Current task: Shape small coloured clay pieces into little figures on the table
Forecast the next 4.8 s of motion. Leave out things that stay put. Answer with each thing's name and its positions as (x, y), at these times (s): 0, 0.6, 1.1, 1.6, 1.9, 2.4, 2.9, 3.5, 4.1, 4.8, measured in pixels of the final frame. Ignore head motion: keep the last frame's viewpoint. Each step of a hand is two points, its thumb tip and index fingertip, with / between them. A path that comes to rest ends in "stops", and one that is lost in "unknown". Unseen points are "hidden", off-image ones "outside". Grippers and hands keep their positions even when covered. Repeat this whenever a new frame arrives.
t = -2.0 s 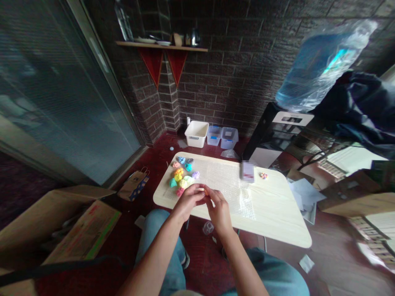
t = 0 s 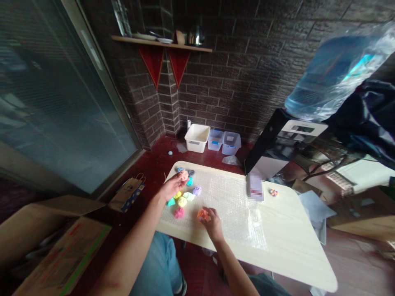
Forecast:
orange clay lump: (203, 215) (205, 226) stops
salmon pink clay lump: (183, 176) (223, 207) (239, 228) (248, 242) (259, 252) (258, 248) (262, 253) (262, 252) (261, 248) (251, 244)
left hand: (184, 176)/(185, 174) (218, 204)/(220, 193) (232, 221)/(232, 209) (241, 227)/(240, 219) (243, 226)/(246, 221) (246, 241)/(241, 221) (253, 252)/(242, 225) (255, 248)/(244, 227) (239, 223)/(243, 223) (254, 242)/(243, 228)
right hand: (202, 217)/(202, 208) (223, 211)/(225, 197) (237, 229)/(233, 218) (248, 237)/(237, 228) (255, 240)/(247, 232) (249, 246)/(248, 224) (254, 248)/(252, 240) (259, 251)/(256, 246) (266, 248)/(262, 242) (248, 241)/(253, 257)

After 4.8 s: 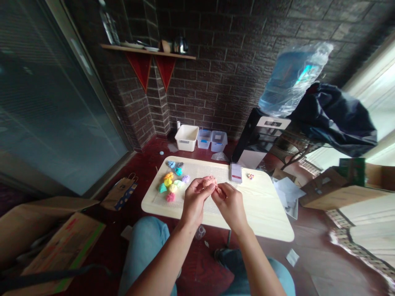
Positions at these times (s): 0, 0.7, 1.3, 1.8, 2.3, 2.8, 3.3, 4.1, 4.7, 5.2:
salmon pink clay lump: (210, 182) (203, 181) (192, 186) (188, 188) stops
small salmon pink clay piece: hidden (225, 184) (226, 191) hidden hidden hidden (212, 194) (214, 199) (216, 199) (212, 197)
left hand: (214, 184)/(210, 181) (205, 180)/(204, 179) unknown
right hand: (213, 189)/(217, 198) (224, 184)/(220, 180) (228, 186)/(227, 193) (225, 185)/(227, 180) (208, 189)/(207, 178) (219, 193)/(218, 182) (215, 198)/(211, 188) (219, 200)/(214, 197) (217, 206)/(216, 188) (215, 204)/(214, 188)

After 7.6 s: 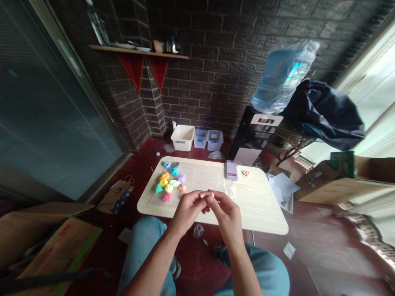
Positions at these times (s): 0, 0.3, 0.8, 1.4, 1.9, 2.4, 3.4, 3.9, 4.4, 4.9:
left hand: (212, 196)/(214, 200) (212, 199)/(215, 191) (210, 195)/(213, 197) (211, 195)/(213, 191) (207, 192)/(206, 196) (207, 193)/(205, 197) (208, 195)/(207, 199) (206, 194)/(205, 196) (209, 198)/(208, 195) (206, 194)/(205, 197)

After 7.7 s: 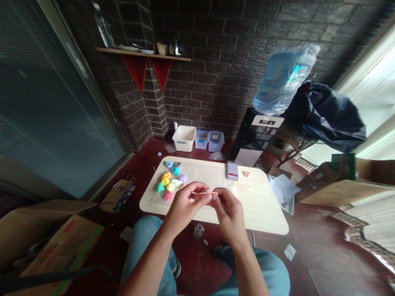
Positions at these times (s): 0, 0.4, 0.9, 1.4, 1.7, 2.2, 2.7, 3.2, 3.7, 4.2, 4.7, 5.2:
left hand: (210, 194)/(209, 190) (209, 189)/(209, 191) (207, 188)/(208, 192) (207, 189)/(208, 192) (208, 190)/(207, 195) (206, 186)/(206, 190) (208, 187)/(209, 191) (209, 187)/(212, 189) (207, 189)/(207, 194) (210, 189)/(212, 191) stops
right hand: (212, 195)/(211, 197) (209, 196)/(207, 199) (211, 194)/(208, 198) (214, 192)/(210, 197) (216, 189)/(212, 197) (211, 192)/(210, 197) (210, 194)/(209, 200) (216, 192)/(214, 202) (213, 192)/(211, 197) (215, 193)/(218, 206) (215, 193)/(214, 204) (213, 197)/(214, 208)

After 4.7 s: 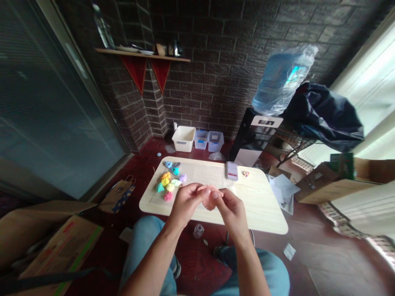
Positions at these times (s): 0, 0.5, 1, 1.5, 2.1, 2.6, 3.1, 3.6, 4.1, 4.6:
small salmon pink clay piece: (210, 197) (209, 201) (207, 198) (209, 194) (203, 194) (193, 192) hidden hidden hidden hidden
left hand: (210, 188)/(210, 194) (210, 188)/(211, 191) (207, 185)/(206, 191) (189, 174)/(205, 174) (195, 180)/(207, 181) (195, 180)/(197, 184) (189, 173)/(187, 192) (224, 205)/(225, 183) (217, 211)/(219, 192) (218, 210)/(222, 196)
right hand: (214, 193)/(213, 203) (212, 197)/(213, 208) (207, 199)/(208, 209) (215, 193)/(212, 206) (213, 192)/(218, 192) (221, 192)/(221, 199) (218, 193)/(219, 202) (219, 189)/(210, 183) (230, 183)/(228, 193) (231, 187)/(235, 203)

